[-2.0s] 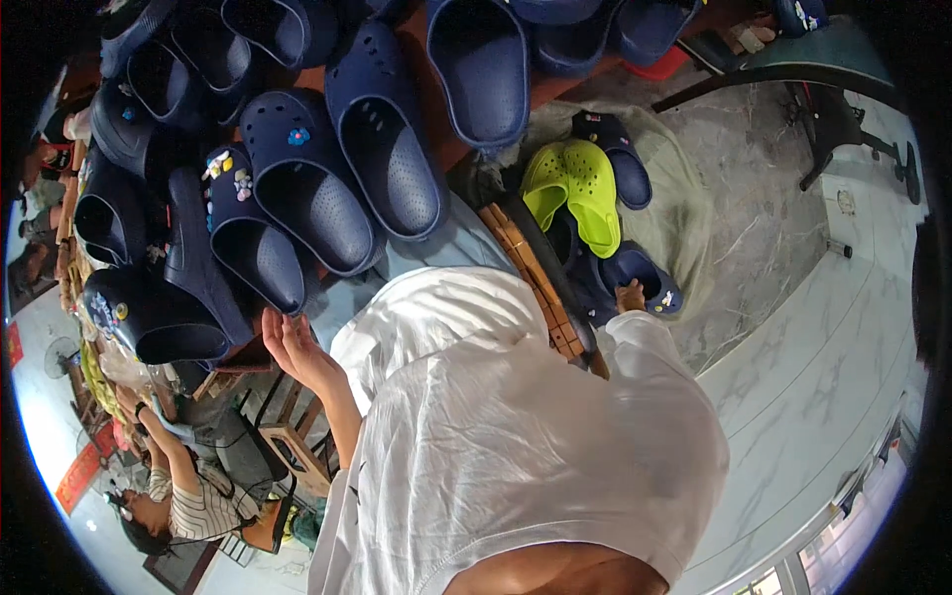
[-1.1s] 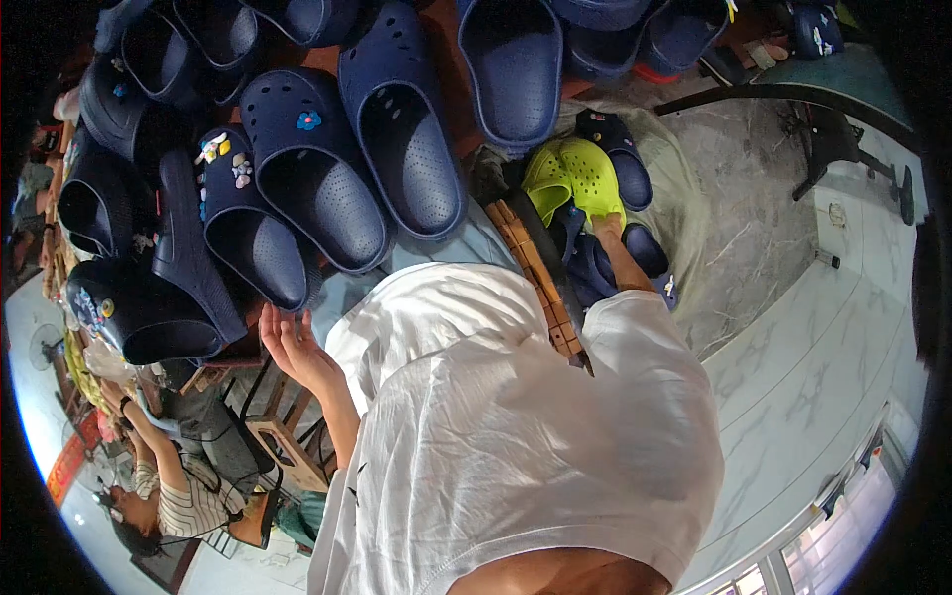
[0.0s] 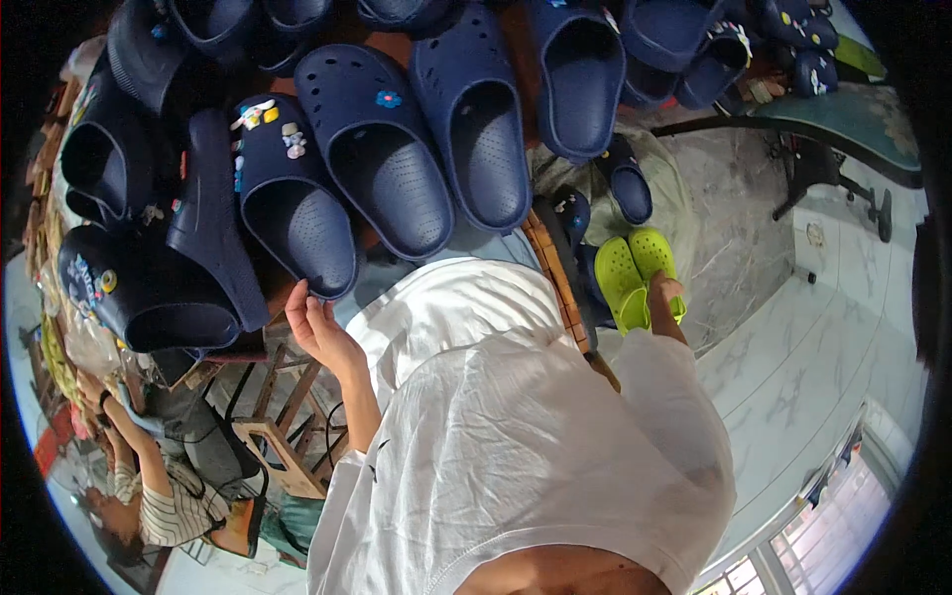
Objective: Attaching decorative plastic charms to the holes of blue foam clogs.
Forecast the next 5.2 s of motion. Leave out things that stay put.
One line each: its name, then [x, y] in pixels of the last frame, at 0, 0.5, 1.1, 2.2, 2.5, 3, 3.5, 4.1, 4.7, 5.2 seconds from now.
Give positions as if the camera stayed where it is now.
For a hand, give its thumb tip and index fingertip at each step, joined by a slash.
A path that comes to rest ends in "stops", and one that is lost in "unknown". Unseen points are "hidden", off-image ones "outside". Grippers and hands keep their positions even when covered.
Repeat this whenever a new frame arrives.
navy clog with small charms: [571, 216] [571, 216] [582, 202] [573, 192] hidden hidden hidden hidden hidden hidden
navy clog with a blue flower charm: [372, 149] [372, 149] [372, 149] [372, 149] [372, 149] [372, 149] [372, 149] [372, 149] [363, 148] [492, 61]
left hand: [308, 300]/[301, 286] [297, 308]/[292, 294] [295, 310]/[285, 294] [326, 296]/[318, 281] [294, 296]/[272, 284] [251, 272]/[201, 267] [243, 271]/[193, 262] [284, 256]/[245, 236] [335, 248]/[315, 220] [302, 257]/[288, 235]
right hand: [658, 263]/[661, 270] [570, 274]/[573, 272] [579, 234]/[579, 236] [568, 218]/[577, 222] [607, 174]/[613, 164] [356, 216]/[328, 184] [342, 209]/[321, 162] [376, 160]/[362, 109] [387, 125]/[366, 97] [553, 58]/[536, 26]

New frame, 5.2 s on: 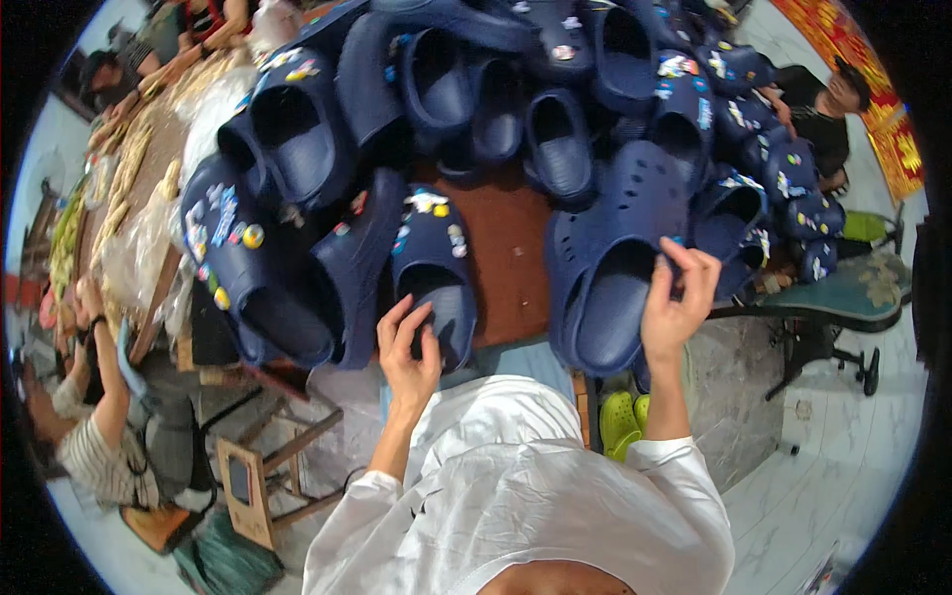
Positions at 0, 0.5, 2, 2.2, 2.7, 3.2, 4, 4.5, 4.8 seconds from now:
navy clog with a blue flower charm: [628, 253] [624, 245] [634, 233] stops
navy clog with cartoon charms: [433, 274] [436, 274] [480, 276] [485, 274] [508, 261] [514, 253] [514, 253] [512, 271] [510, 271]
navy clog with lettering and round charms: [250, 263] [250, 263] [271, 287] [285, 294] [422, 290] [440, 287] [431, 296] [428, 298] [432, 290]
gray and white charm: [457, 241] [457, 241] [526, 250] [532, 245] [541, 241] [545, 239] [545, 239] [542, 234] [531, 239]
white cartoon dog charm: [425, 201] [425, 201] [501, 203] [507, 199] stops
small pink round charm: hidden hidden [470, 215] [479, 212] hidden hidden [492, 209] stops
blue flower charm: hidden hidden [465, 241] [473, 239] hidden hidden [491, 239] stops
yellow round charm: [251, 237] [251, 237] [281, 240] [307, 252] [473, 279] [491, 277] [478, 273] [475, 272] [477, 262]
blue and white lettering charm: [225, 216] [225, 216] [248, 224] [272, 230] [461, 236] [479, 237] [460, 238] [458, 239] [458, 229]
left hand: [427, 330]/[427, 308] [424, 319]/[423, 281] [321, 358]/[278, 346] [328, 381]/[284, 361] [394, 385]/[371, 342] [385, 317]/[376, 294] [396, 324]/[364, 294] [486, 343]/[459, 314] [480, 312]/[469, 296]
right hand: [663, 263]/[664, 244] [670, 243]/[669, 224] [502, 325]/[488, 314] [500, 306]/[491, 277] [510, 301]/[509, 278] [484, 322]/[501, 274] [489, 321]/[489, 290] [534, 282]/[533, 250] [540, 267]/[527, 243]

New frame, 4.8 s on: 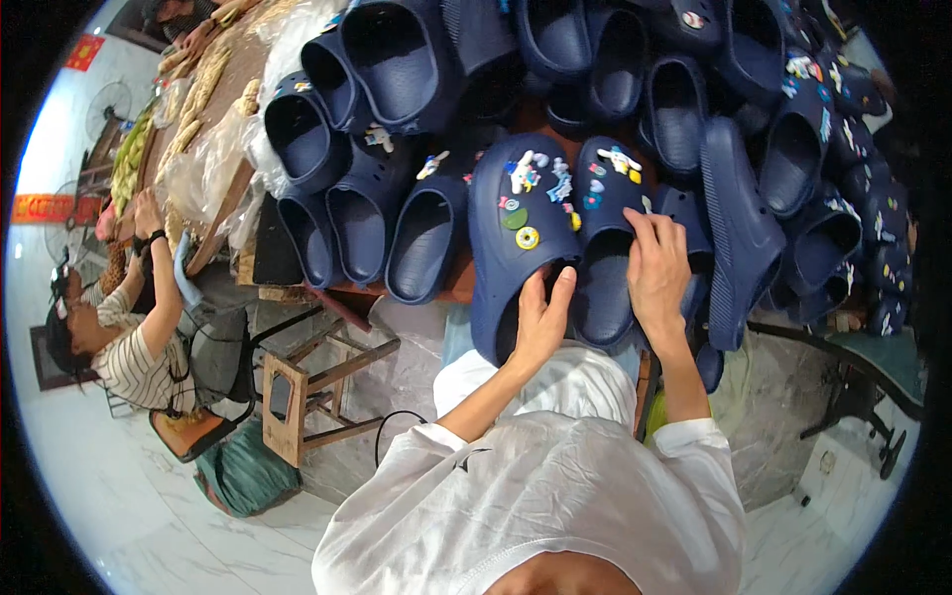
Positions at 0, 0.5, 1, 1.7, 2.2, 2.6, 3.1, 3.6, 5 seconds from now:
navy clog with cartoon charms: [610, 238] [575, 254] [576, 247] [576, 238] stops
navy clog with lettering and round charms: [522, 241] [503, 206] stops
gray and white charm: [635, 208] [613, 214] [609, 218] [609, 217] [611, 221] [611, 220] [619, 211] hidden hidden
white cartoon dog charm: [617, 159] [591, 169] [584, 168] [583, 168] [584, 168] [584, 168] [586, 169] [586, 169] [604, 150]
small yellow charm: [634, 176] [602, 183] stops
small pink round charm: [597, 170] hidden hidden hidden hidden hidden hidden hidden [561, 180]
yellow round charm: [574, 220] [560, 182] stops
blue and white lettering charm: [559, 181] [548, 140] stops
left hand: [568, 274]/[559, 254] [537, 234]/[524, 215] [556, 259]/[532, 216] [600, 236]/[600, 257] [592, 240]/[592, 261] [597, 236]/[601, 246] [596, 234]/[601, 241] [594, 240]/[598, 236] [595, 241]/[586, 247]
right hand: [639, 240]/[631, 212] [603, 251]/[596, 226] [609, 232]/[621, 216] [613, 226]/[618, 219] [620, 216]/[620, 219] [622, 210]/[625, 212] [610, 203]/[627, 201] [610, 201]/[621, 204] [606, 157]/[615, 162]

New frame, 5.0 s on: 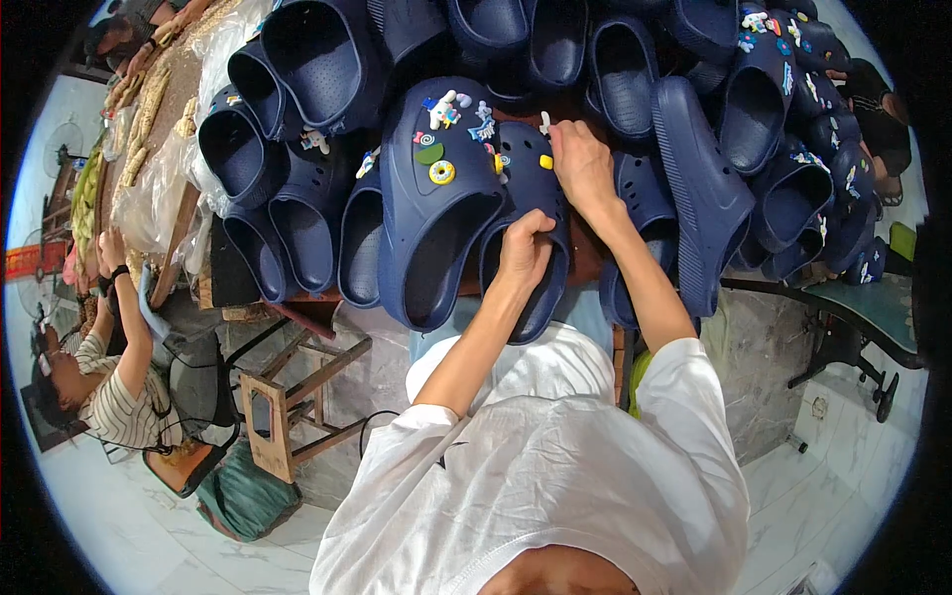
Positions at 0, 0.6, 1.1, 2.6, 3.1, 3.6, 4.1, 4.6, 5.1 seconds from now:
white cartoon dog charm: [546, 123] hidden hidden [584, 144] stops
small pink round charm: [504, 159] [504, 159] [504, 159] [521, 149] hidden hidden hidden hidden hidden
light blue heart charm: hidden hidden hidden [515, 171] [517, 172] [517, 174] [553, 151] hidden hidden
left hand: [546, 218]/[537, 226] [546, 221]/[535, 226] [544, 220]/[534, 225] [514, 182]/[536, 163] [509, 185]/[532, 172] [500, 192]/[526, 184] [501, 190]/[528, 179] [502, 202]/[522, 189] [501, 202]/[527, 192]
right hand: [550, 130]/[560, 134] [537, 155]/[566, 155] [553, 153]/[565, 156] [517, 152]/[530, 141] [580, 153]/[584, 145] [534, 178]/[519, 162] [555, 157]/[562, 147] [537, 180]/[536, 157] [520, 194]/[523, 179]

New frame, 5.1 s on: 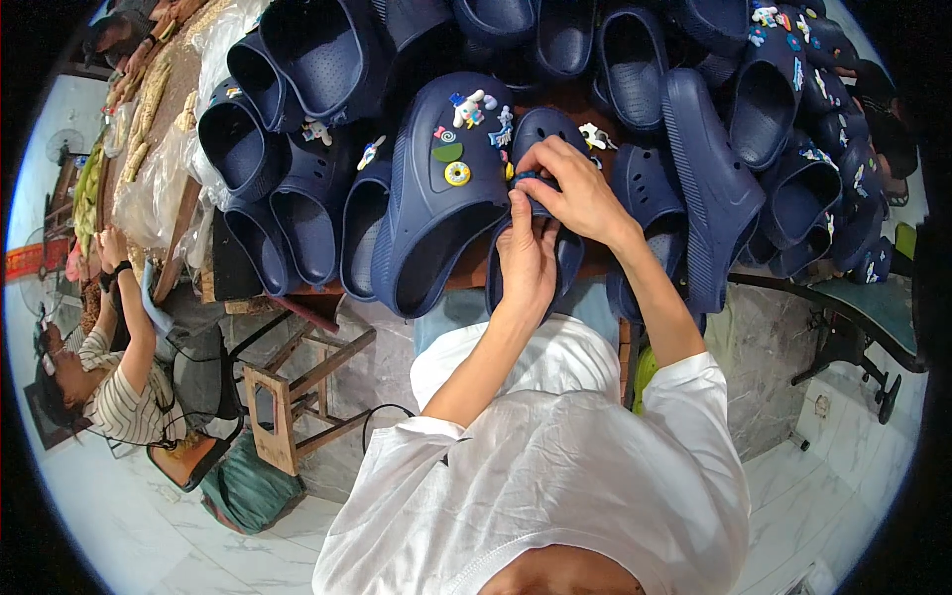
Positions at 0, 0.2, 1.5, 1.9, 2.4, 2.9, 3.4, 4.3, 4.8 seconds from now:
navy clog with cartoon charms: [540, 213] [541, 213] [528, 214] [564, 210] [819, 182] [801, 165] stops
navy clog with lettering and round charms: [443, 192] [443, 192] [442, 188] [453, 175] [477, 204] [483, 202] [475, 207] [480, 211] [482, 209]
yellow round charm: [509, 171] [509, 171] [552, 176] [557, 177] [556, 210] [533, 199] [512, 197] [518, 188] [557, 179]
blue and white lettering charm: [501, 129] [501, 129] [500, 129] [498, 122] [516, 154] [515, 151] [508, 153] [508, 162] [513, 163]
left hand: [509, 194]/[534, 185] [508, 192]/[536, 183] [466, 209]/[459, 183] [433, 223]/[447, 186] [472, 229]/[467, 201] [469, 221]/[469, 197] [472, 183]/[493, 181] [483, 207]/[500, 202] [493, 208]/[494, 194]
right hand: [527, 186]/[531, 171] [525, 188]/[528, 173] [557, 254]/[587, 218] [617, 261]/[652, 216] [837, 235]/[857, 223] [823, 173]/[837, 178] [744, 245]/[750, 227] [530, 182]/[537, 184] [547, 178]/[566, 165]

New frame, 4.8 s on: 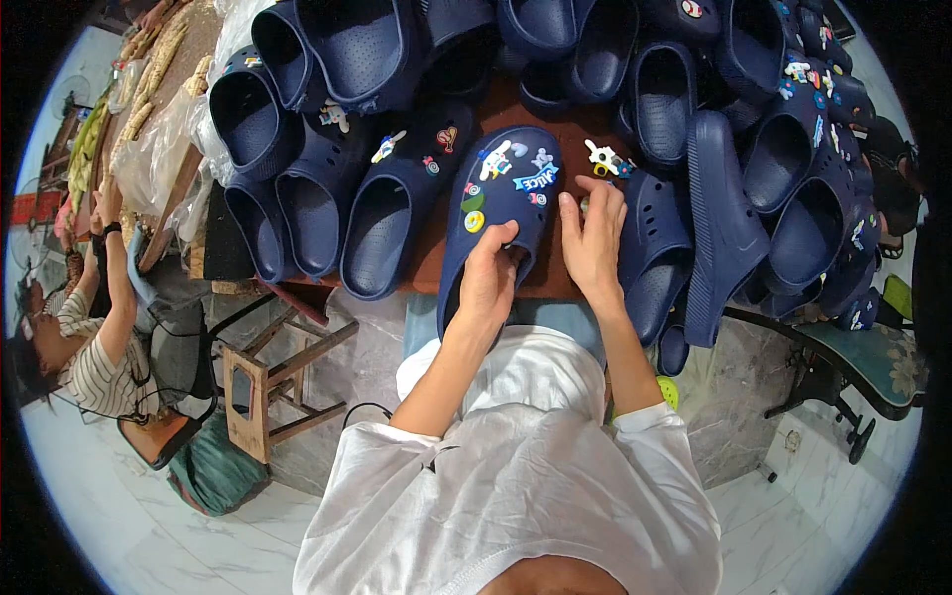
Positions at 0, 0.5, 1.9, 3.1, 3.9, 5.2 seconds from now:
navy clog with lettering and round charms: [497, 220] [497, 223] [497, 227] [501, 237] [495, 239] [495, 245]
blue and white lettering charm: [535, 178] [532, 175] [531, 190] [542, 200] [532, 203] hidden
left hand: [509, 220]/[509, 206] [506, 223]/[505, 202] [507, 238]/[511, 198] [504, 249]/[506, 208] [504, 251]/[510, 207] [470, 252]/[488, 233]
right hand: [564, 196]/[584, 186] [526, 187]/[551, 189] [542, 176]/[567, 163] [578, 181]/[589, 174] [549, 211]/[546, 193] [508, 242]/[516, 229]

